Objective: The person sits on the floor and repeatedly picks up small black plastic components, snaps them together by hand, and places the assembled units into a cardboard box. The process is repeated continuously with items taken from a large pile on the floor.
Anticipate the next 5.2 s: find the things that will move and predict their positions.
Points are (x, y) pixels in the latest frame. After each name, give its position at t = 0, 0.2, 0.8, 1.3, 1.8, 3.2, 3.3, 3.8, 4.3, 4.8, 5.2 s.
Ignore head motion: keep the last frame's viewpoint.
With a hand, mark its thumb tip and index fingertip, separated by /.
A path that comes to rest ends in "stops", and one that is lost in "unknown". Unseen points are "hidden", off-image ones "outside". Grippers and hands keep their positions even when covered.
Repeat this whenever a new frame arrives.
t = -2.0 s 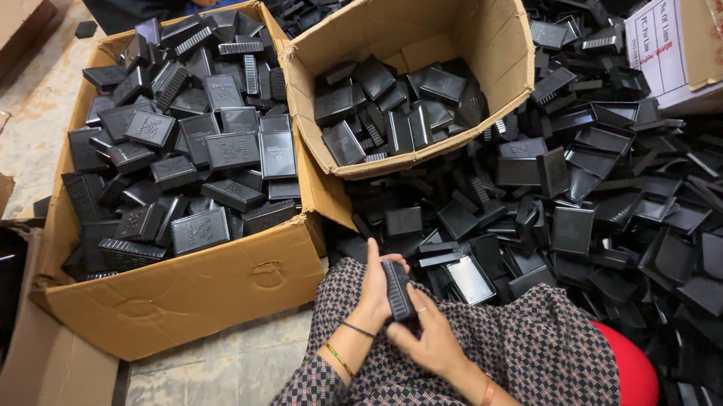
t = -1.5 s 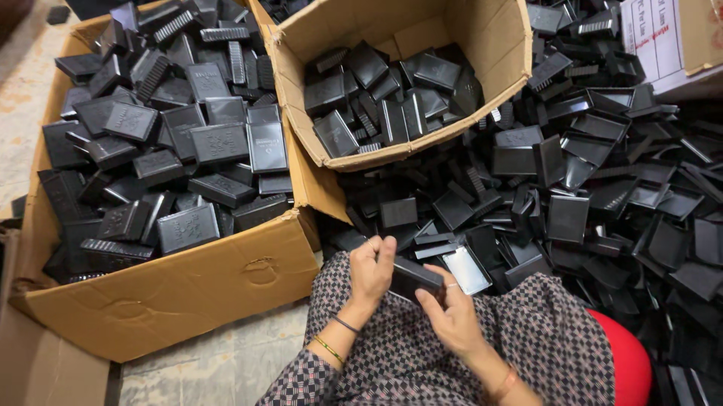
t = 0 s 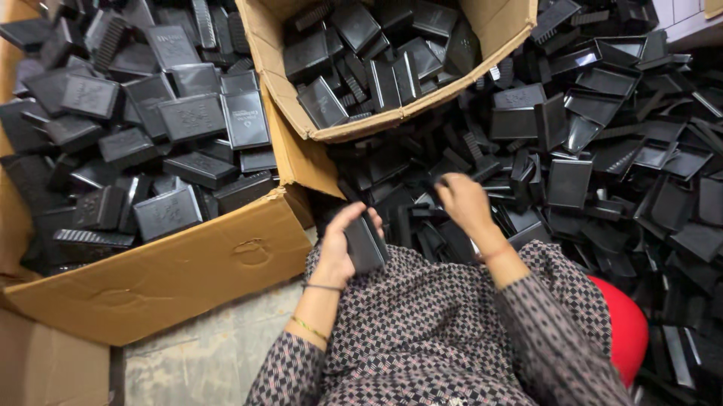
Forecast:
black plastic case: (365, 242) (404, 265) (406, 244) (389, 243) outside hidden hidden hidden hidden hidden hidden
black plastic case half: (436, 189) (426, 219) (411, 242) (391, 243) outside hidden hidden hidden hidden hidden hidden
black plastic case: hidden hidden hidden hidden hidden (299, 273) (295, 283) (300, 280) (278, 294) (330, 276) (412, 253)
black plastic case half: hidden hidden hidden hidden hidden hidden hidden hidden hidden (453, 178) (470, 206)
left hand: (360, 205)/(370, 211) (415, 227)/(415, 217) (364, 204)/(399, 198) (390, 229)/(382, 201) (403, 245)/(387, 223) (271, 249)/(285, 229) (266, 260)/(279, 240) (275, 252)/(285, 239) (255, 267)/(263, 254) (294, 239)/(321, 231) (387, 208)/(418, 207)
right hand: (432, 191)/(435, 184) (418, 228)/(426, 213) (403, 267)/(416, 234) (408, 255)/(402, 241) (456, 45)/(481, 0) (331, 228)/(332, 218) (323, 236)/(315, 222) (336, 222)/(322, 214) (347, 221)/(338, 210) (444, 217)/(446, 178) (459, 217)/(471, 195)

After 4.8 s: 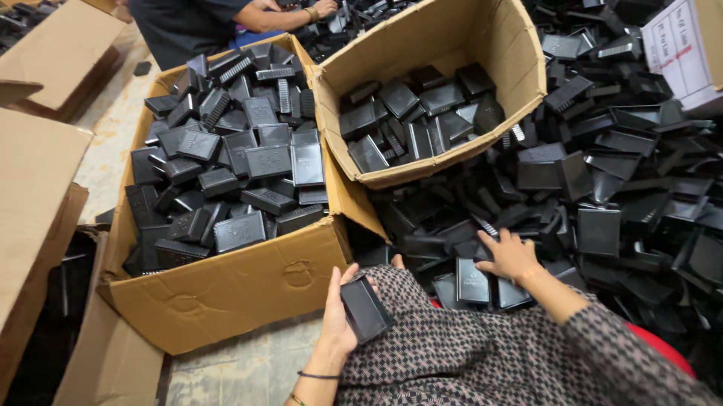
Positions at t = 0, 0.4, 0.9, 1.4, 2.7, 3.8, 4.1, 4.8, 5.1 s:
black plastic case: (365, 309) (444, 293) (433, 287) (519, 182) hidden hidden hidden hidden hidden
black plastic case half: (486, 229) (501, 250) (440, 288) (520, 181) hidden hidden hidden hidden hidden
black plastic case: hidden hidden hidden hidden (430, 275) (446, 288) (475, 231) hidden hidden
ribbed black plastic case half: hidden hidden hidden hidden (468, 223) (450, 286) (475, 231) hidden hidden
black plastic case: hidden hidden hidden hidden hidden hidden hidden (451, 279) (434, 280)
left hand: (336, 270)/(360, 266) (421, 247)/(450, 250) (401, 247)/(423, 255) (422, 270)/(414, 259) (426, 243)/(426, 244) (420, 249)/(428, 260) (414, 252)/(416, 247) (448, 293)/(430, 278) (416, 249)/(417, 244)
right hand: (478, 267)/(479, 229) (489, 259)/(501, 240) (438, 329)/(452, 285) (523, 208)/(558, 200) (482, 244)/(492, 236) (449, 319)/(459, 289) (478, 264)/(505, 252) (455, 292)/(466, 282) (483, 251)/(495, 241)

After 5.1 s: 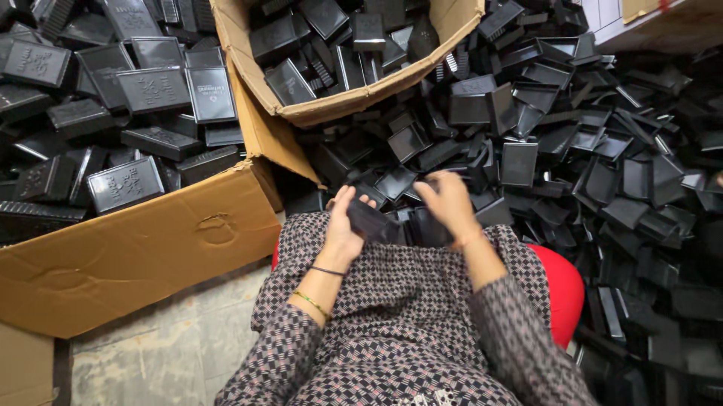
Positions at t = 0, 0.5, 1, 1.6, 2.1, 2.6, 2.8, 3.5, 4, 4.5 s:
black plastic case half: (429, 186) (413, 193) (374, 226) hidden hidden hidden hidden hidden hidden hidden
black plastic case: hidden hidden hidden hidden (396, 152) (321, 224) (333, 237) (371, 212) (367, 214) hidden
black plastic case half: hidden hidden hidden hidden hidden (361, 195) (378, 176) (376, 211) (368, 214) hidden
left hand: (349, 190)/(350, 185) (339, 188)/(371, 194) (334, 191)/(363, 203) (341, 171)/(376, 175) (342, 186)/(374, 201) (313, 200)/(305, 188) (331, 196)/(335, 201) (335, 176)/(370, 176) (368, 197)/(365, 172) (271, 184)/(222, 163)
right hand: (415, 188)/(426, 177) (405, 211)/(423, 192) (375, 259)/(387, 223) outside (384, 170)/(392, 165) (365, 202)/(360, 188) (386, 191)/(393, 171) (372, 239)/(382, 208) (379, 228)/(379, 209) (334, 150)/(338, 147)

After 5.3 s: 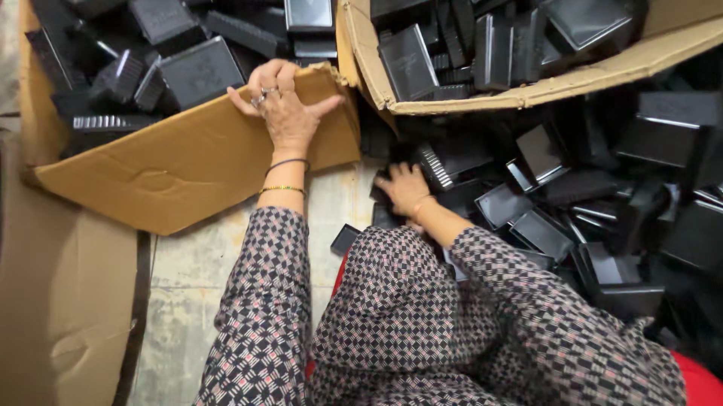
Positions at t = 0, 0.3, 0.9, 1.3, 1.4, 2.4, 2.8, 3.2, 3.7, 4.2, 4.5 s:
large yellow cardboard box of black cases: (186, 79) (190, 93) (198, 104) (196, 92) (195, 91) (185, 69) (188, 88) (188, 88) (188, 88) (161, 15) (182, 18)
small black plastic tray piece: (346, 239) (346, 239) (346, 239) (375, 218) (390, 205) hidden hidden hidden hidden hidden hidden
left hand: (340, 100)/(295, 63) (347, 90)/(301, 55) (361, 88)/(312, 55) (350, 100)/(304, 64) (344, 100)/(298, 63) (345, 80)/(289, 50) (459, 349)/(429, 281) (408, 303)/(397, 286) (371, 276)/(366, 272) (131, 144)/(118, 164) (94, 110)/(119, 148)
right hand: (395, 208)/(374, 180) (419, 198)/(411, 162) (356, 248)/(319, 232) (373, 208)/(363, 205) (386, 194)/(374, 188) (722, 348)/outside (670, 333)/(676, 311) unknown

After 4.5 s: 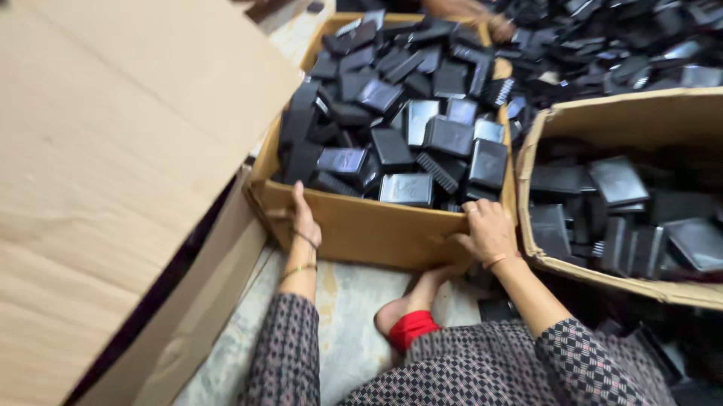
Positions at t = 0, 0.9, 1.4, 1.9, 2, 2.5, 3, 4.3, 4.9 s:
small brown cardboard box: (633, 197) (633, 197) (633, 197) (690, 192) (692, 175) (699, 214) (698, 219) outside outside
left hand: (294, 176)/(274, 201) (306, 202)/(277, 200) outside (479, 267)/(469, 249) (493, 249)/(471, 244) (508, 237)/(480, 235) (589, 271)/(560, 268) (403, 378)/(392, 370) (356, 357)/(345, 333)
right hand: (453, 237)/(465, 207) (430, 229)/(437, 200) (494, 386)/(513, 344) (592, 283)/(607, 255) (666, 255)/(660, 246) outside outside outside outside

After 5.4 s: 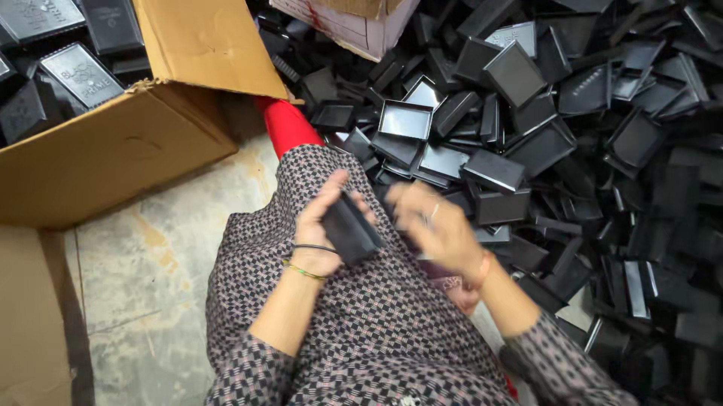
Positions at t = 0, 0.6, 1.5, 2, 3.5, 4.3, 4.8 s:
black plastic case: (350, 228) (381, 264) (334, 234) hidden hidden hidden hidden
black plastic case half: hidden (399, 215) (337, 234) hidden hidden hidden hidden
black plastic case: hidden hidden hidden hidden (399, 171) (393, 191) (391, 174)
left hand: (332, 187)/(344, 167) (385, 213)/(387, 220) (327, 221)/(321, 182) (351, 137)/(362, 134) (381, 161)/(392, 164) (358, 157)/(394, 156) (382, 163)/(385, 144)
right hand: (397, 229)/(390, 216) (397, 242)/(416, 204) (359, 244)/(350, 219) outside (396, 193)/(416, 159) (394, 212)/(401, 184) (403, 178)/(407, 159)

